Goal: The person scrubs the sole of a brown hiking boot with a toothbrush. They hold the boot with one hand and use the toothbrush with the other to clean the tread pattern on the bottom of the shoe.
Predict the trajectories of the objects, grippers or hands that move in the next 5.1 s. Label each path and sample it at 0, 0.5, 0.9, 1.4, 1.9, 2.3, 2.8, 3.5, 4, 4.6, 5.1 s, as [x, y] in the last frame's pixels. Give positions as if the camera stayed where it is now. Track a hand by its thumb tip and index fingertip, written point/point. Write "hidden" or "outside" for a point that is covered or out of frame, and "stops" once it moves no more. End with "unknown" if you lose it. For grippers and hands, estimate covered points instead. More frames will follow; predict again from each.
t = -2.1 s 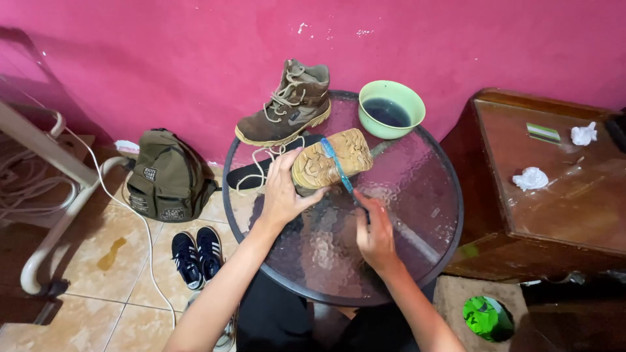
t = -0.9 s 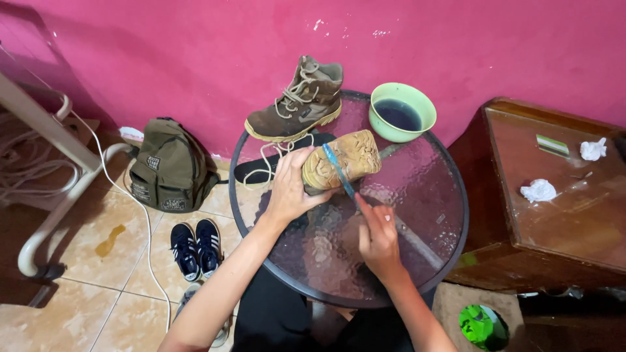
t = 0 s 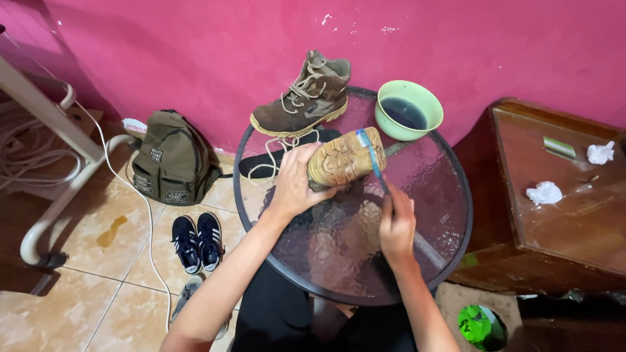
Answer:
blue toothbrush: [378, 171] [377, 173] [361, 178] [347, 182] [361, 181] [379, 168] [381, 166] [352, 191] [354, 190] [336, 212] [342, 197]
left hand: [341, 186]/[319, 143] [341, 187]/[320, 144] [341, 189]/[320, 145] [339, 192]/[321, 149] [339, 191]/[321, 147] [338, 190]/[317, 145] [340, 190]/[320, 146] [339, 188]/[322, 145] [339, 190]/[321, 144] [336, 193]/[322, 144] [341, 198]/[329, 157]
right hand: [386, 197]/[383, 180] [385, 199]/[384, 183] [372, 211]/[371, 197] [363, 223]/[360, 200] [370, 219]/[369, 196] [388, 193]/[387, 176] [392, 191]/[389, 175] [368, 219]/[363, 204] [371, 222]/[365, 209] [341, 248]/[343, 229] [346, 226]/[348, 208]

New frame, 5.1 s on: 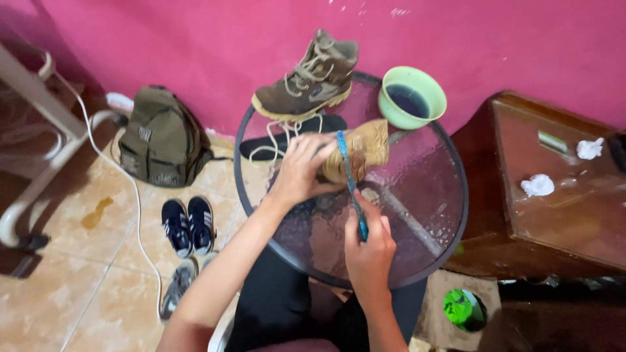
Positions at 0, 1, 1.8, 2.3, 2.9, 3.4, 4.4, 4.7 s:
blue toothbrush: [351, 184] [350, 205] [374, 192] [363, 201] [350, 207] [350, 195] [343, 211] [346, 205]
right hand: [354, 213]/[357, 195] [352, 239]/[354, 218] [378, 215]/[379, 197] [362, 232]/[365, 211] [350, 241]/[354, 219] [347, 224]/[353, 203] [343, 243]/[347, 224] [345, 237]/[351, 219]

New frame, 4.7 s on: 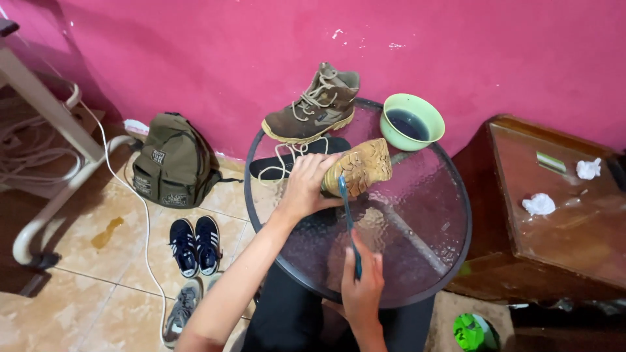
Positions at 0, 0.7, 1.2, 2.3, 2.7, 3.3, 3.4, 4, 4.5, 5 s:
blue toothbrush: [349, 221] [346, 207] [338, 220] [376, 207] [371, 201] [373, 195] [388, 188] [365, 203] [363, 210] [366, 209]
right hand: [349, 252]/[354, 235] [346, 235]/[350, 216] [340, 249]/[343, 232] [382, 228]/[381, 215] [370, 226]/[374, 209] [379, 219]/[381, 207] [396, 208]/[394, 198] [366, 230]/[373, 207] [365, 240]/[374, 220] [364, 238]/[374, 218]

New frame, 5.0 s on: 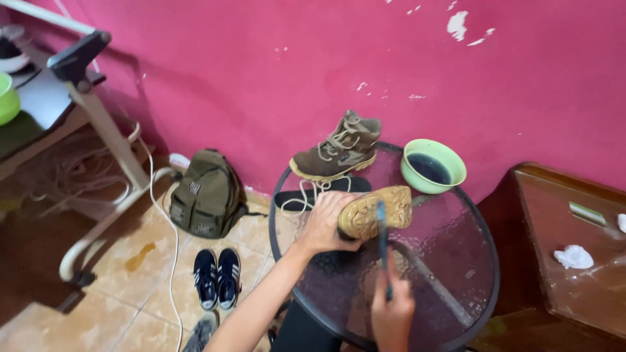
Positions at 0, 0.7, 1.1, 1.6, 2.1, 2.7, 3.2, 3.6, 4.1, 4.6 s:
blue toothbrush: [383, 246] [388, 244] [385, 253] [395, 251] [383, 251] [391, 243] [408, 234] [413, 243] [414, 248] [416, 237]
left hand: [363, 241]/[360, 196] [364, 237]/[358, 198] [362, 240]/[359, 197] [365, 238]/[359, 198] [353, 234]/[341, 190] [357, 236]/[345, 194] [357, 238]/[345, 195] [358, 237]/[346, 196] [350, 236]/[338, 193] [350, 234]/[336, 193]
right hand: [381, 277]/[392, 257] [383, 275]/[391, 256] [385, 278]/[393, 258] [396, 275]/[400, 263] [383, 278]/[389, 260] [390, 269]/[396, 254] [405, 249]/[410, 240] [407, 262]/[412, 250] [411, 271]/[415, 255] [414, 252]/[414, 243]

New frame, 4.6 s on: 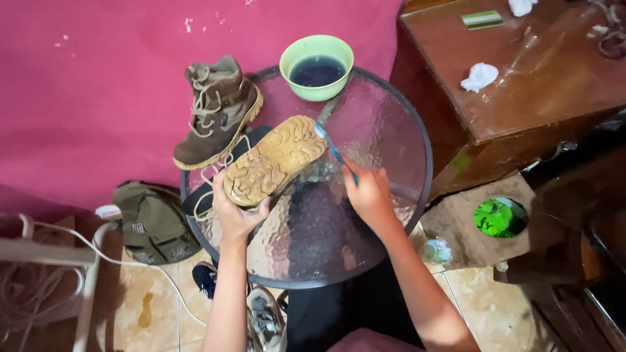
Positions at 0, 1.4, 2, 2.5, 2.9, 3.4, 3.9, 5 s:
blue toothbrush: [336, 154] [338, 153] [328, 142] [326, 134] [324, 158] [313, 155] [314, 150] [282, 198]
right hand: [341, 169]/[339, 159] [346, 170]/[344, 158] [339, 158]/[334, 143] [335, 150]/[327, 135] [329, 178]/[326, 161] [321, 176]/[318, 156] [323, 170]/[322, 152] [299, 221]/[290, 199]

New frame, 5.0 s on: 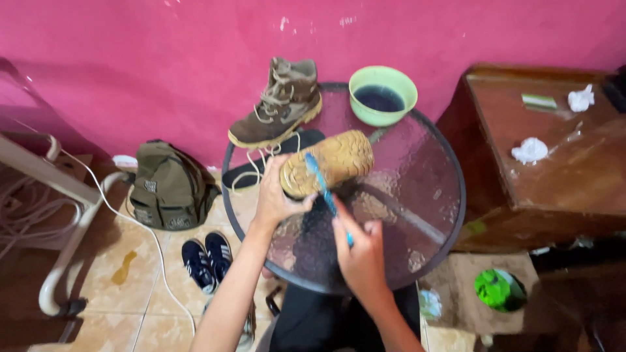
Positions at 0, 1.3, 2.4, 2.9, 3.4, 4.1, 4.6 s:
blue toothbrush: [329, 198] [325, 224] [345, 202] [348, 212] [349, 210] [360, 207] [343, 207]
right hand: [337, 224]/[336, 201] [334, 250]/[334, 227] [352, 228]/[354, 205] [353, 239]/[357, 216] [355, 238]/[357, 215] [366, 231]/[364, 211] [344, 234]/[348, 213]

